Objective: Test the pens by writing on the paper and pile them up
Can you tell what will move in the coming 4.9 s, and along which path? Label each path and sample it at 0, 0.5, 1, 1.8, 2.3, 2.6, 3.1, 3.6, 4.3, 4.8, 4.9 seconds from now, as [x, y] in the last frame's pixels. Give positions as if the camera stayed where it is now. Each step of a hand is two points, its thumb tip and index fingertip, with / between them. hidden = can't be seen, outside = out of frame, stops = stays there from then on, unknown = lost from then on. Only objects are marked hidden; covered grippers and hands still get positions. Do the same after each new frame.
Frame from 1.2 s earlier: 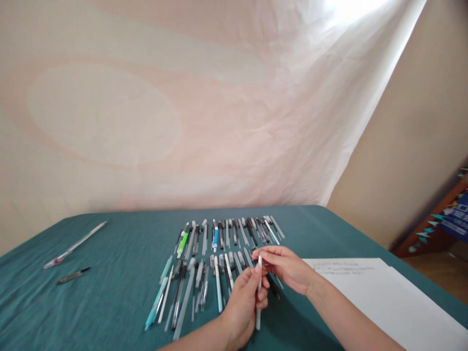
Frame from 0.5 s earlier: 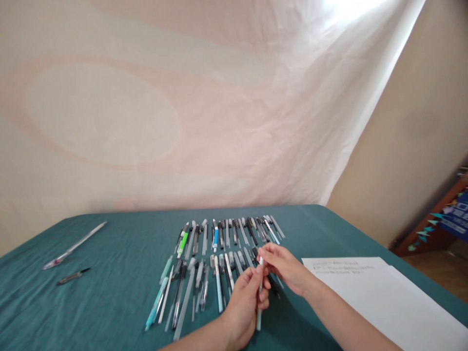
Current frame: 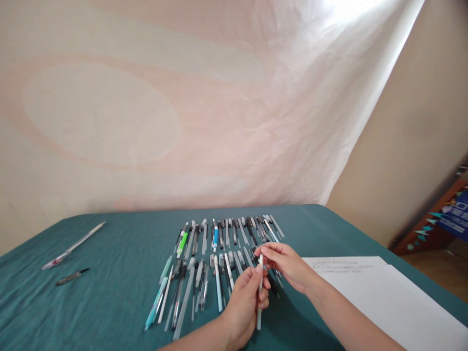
white pen: [260, 292] [261, 294] [261, 294] [262, 294] [262, 294] [262, 294] [262, 294] [264, 297] [271, 299] [270, 294] [271, 293]
thin translucent refill: hidden hidden hidden hidden hidden hidden hidden [275, 260] [289, 279] [291, 286] [291, 286]
left hand: [260, 266]/[265, 278] [262, 267]/[266, 279] [262, 268]/[266, 280] [263, 269]/[267, 280] [263, 269]/[267, 280] [263, 269]/[267, 281] [263, 269]/[268, 280] [267, 272]/[270, 283] [272, 276]/[276, 283] [267, 271]/[274, 280] [268, 272]/[276, 281]
right hand: [263, 248]/[258, 254] [280, 253]/[285, 262] [279, 260]/[285, 265] [282, 263]/[277, 260] [281, 264]/[279, 262] [281, 264]/[280, 264] [276, 255]/[277, 261] [273, 240]/[270, 246] [276, 246]/[279, 255] [269, 262]/[271, 270] [265, 266]/[270, 273]

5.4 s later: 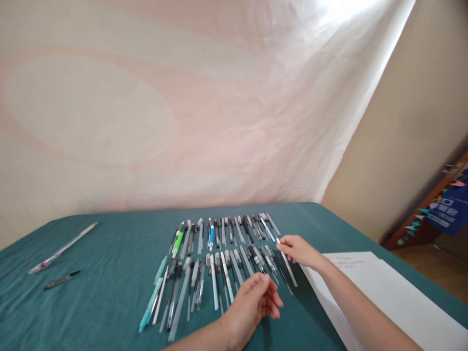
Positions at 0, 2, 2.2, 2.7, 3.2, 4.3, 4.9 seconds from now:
translucent gray pen: [273, 223] [273, 223] [273, 223] [273, 223] [277, 221] [240, 230] [243, 232]
left hand: [267, 273]/[276, 291] [300, 336]/outside [292, 327]/[291, 341] [296, 325]/[287, 336] [291, 289]/[296, 314] [246, 230]/[251, 236] [246, 231]/[251, 236]
right hand: [276, 245]/[281, 251] [269, 306]/[267, 302] [268, 266]/[271, 270] [277, 224]/[280, 228] [278, 225]/[281, 232] [275, 227]/[277, 231] [280, 232]/[281, 235]

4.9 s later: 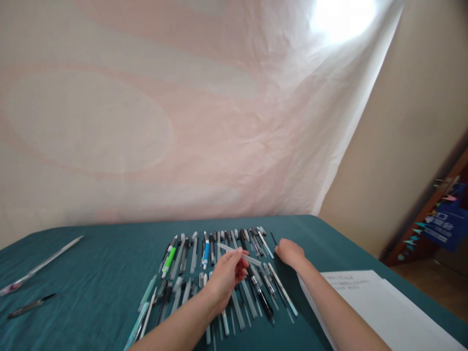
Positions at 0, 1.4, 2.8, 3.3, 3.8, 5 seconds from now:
translucent gray pen: [240, 254] [219, 248] [225, 252] stops
thin black ink refill: [276, 242] [260, 250] hidden hidden hidden hidden
left hand: [243, 249]/[248, 254] [224, 243]/[229, 244] [229, 247]/[236, 248] stops
right hand: [279, 248]/[280, 251] [274, 250]/[279, 255] [275, 244]/[265, 233] [274, 243]/[265, 236] [269, 242]/[267, 239] [253, 252]/[245, 250]

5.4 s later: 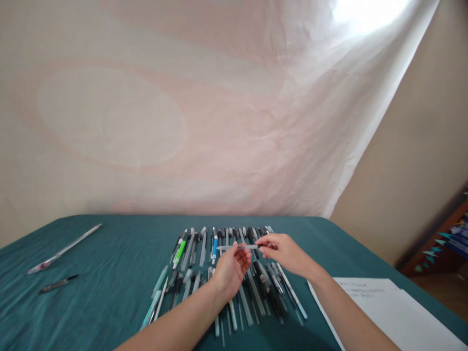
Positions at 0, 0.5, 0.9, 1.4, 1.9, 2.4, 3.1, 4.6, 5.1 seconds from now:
right hand: [262, 250]/[256, 246] [261, 250]/[260, 249] [259, 248]/[258, 247] [260, 246]/[258, 246] [259, 244]/[262, 255] [260, 245]/[262, 251] [261, 242]/[264, 254] [259, 250]/[260, 248] [260, 246]/[264, 259]

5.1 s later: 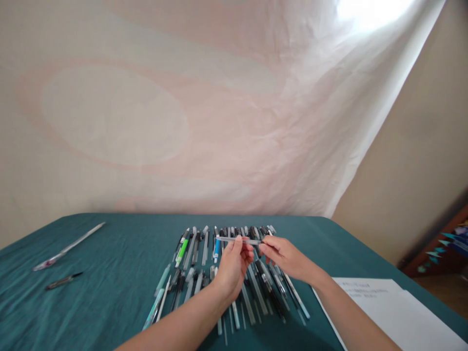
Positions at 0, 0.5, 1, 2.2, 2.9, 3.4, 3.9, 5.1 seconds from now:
translucent gray pen: [240, 241] [240, 242] [239, 241] [290, 245] [292, 251] [294, 254] [322, 240] [375, 269]
white paper with handwriting: [390, 323] [390, 323] [390, 323] [390, 323] [390, 323] [356, 306] stops
left hand: [242, 237]/[247, 240] [242, 238]/[247, 240] [240, 238]/[245, 240] [276, 269]/[287, 289] [297, 340]/[294, 322] [298, 342]/[296, 328] outside/[304, 330] [290, 339]/[303, 316]
right hand: [262, 246]/[266, 258] [262, 242]/[265, 254] [262, 244]/[263, 253] [273, 241]/[267, 245] unknown

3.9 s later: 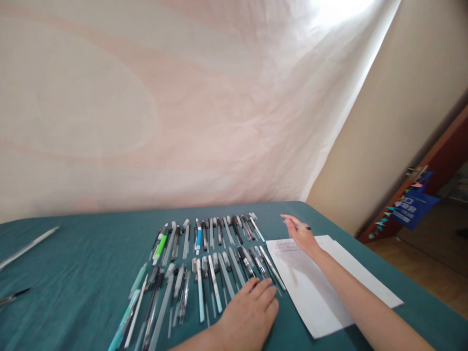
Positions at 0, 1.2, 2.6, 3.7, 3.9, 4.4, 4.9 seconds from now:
translucent gray pen: [297, 223] [339, 242] [344, 242] [259, 217] [259, 217] [273, 230] [260, 269]
left hand: [278, 326]/[281, 304] [269, 316]/[280, 293] [272, 315]/[282, 293] [270, 302]/[273, 295] [270, 302]/[274, 296] [269, 295]/[270, 277] [240, 243]/[237, 241]
right hand: [289, 223]/[283, 219] [325, 241]/[327, 248] [328, 240]/[330, 247] [258, 219]/[252, 214] [259, 219]/[254, 214] [264, 231]/[261, 223] [246, 258]/[242, 243]

